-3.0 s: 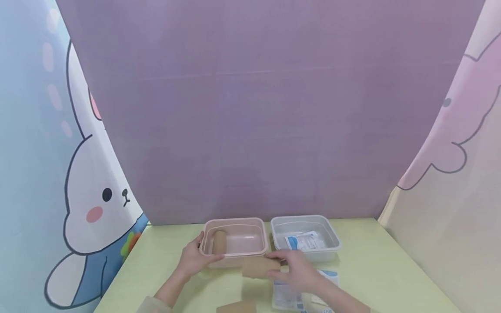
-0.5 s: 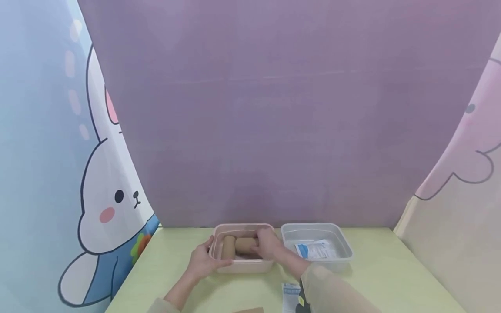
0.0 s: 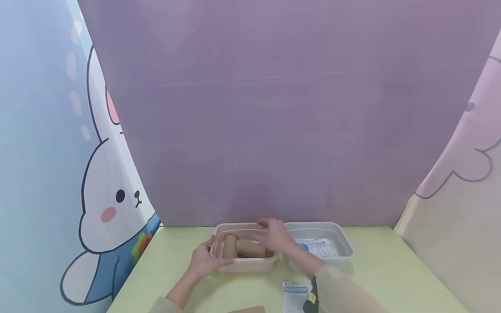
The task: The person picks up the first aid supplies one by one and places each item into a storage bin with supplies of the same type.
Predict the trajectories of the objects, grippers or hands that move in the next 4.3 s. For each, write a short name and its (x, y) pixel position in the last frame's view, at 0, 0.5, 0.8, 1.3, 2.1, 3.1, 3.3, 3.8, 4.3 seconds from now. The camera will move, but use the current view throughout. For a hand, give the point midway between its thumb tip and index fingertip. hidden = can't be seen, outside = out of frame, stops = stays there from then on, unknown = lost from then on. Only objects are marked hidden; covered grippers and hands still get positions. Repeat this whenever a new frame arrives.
tan bandage roll: (249, 310) (249, 310) (249, 310) (249, 310) hidden (251, 310) (246, 308) (260, 302) (279, 296)
right hand: (252, 230) (269, 238) (277, 254) (276, 274) (247, 301) outside (241, 311) (256, 304) (273, 296)

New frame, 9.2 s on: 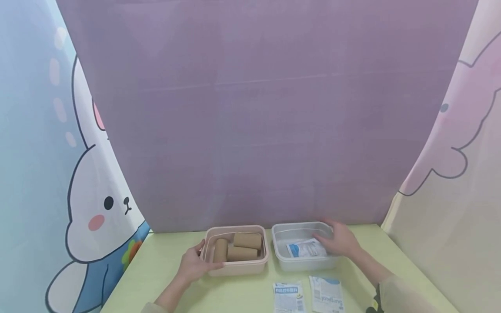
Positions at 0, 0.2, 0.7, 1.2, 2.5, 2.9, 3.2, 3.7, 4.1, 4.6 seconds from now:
left hand: (211, 253) (211, 253) (211, 253) (211, 252) (210, 251) (245, 262) (279, 284) (298, 305) stops
right hand: (315, 226) (321, 228) (327, 234) (327, 243) stops

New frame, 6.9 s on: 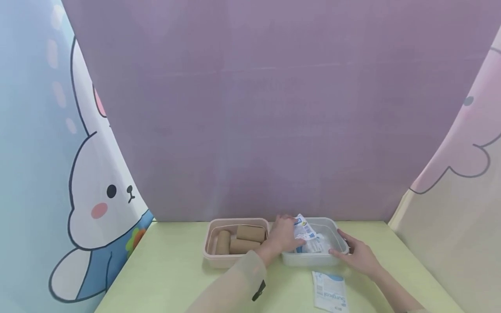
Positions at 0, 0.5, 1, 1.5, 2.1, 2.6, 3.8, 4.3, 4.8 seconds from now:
white dressing packet with blue stripe: (302, 230) (306, 233) (305, 237) (295, 242) stops
left hand: (301, 232) (306, 236) (308, 237) (326, 238) (350, 264) (354, 289) unknown

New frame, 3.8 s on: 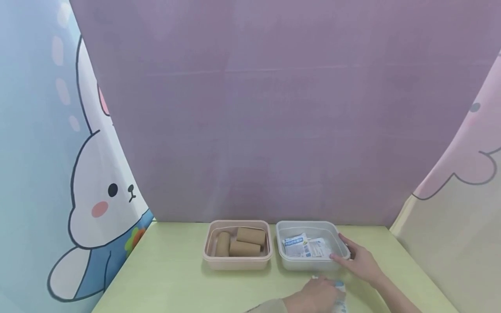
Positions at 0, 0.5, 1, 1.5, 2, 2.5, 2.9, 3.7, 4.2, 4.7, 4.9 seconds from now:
white and blue surgical packet: hidden (335, 297) (335, 296) (335, 297) (336, 298) (336, 293) (328, 291) (308, 265) (311, 248) (313, 241) (315, 242)

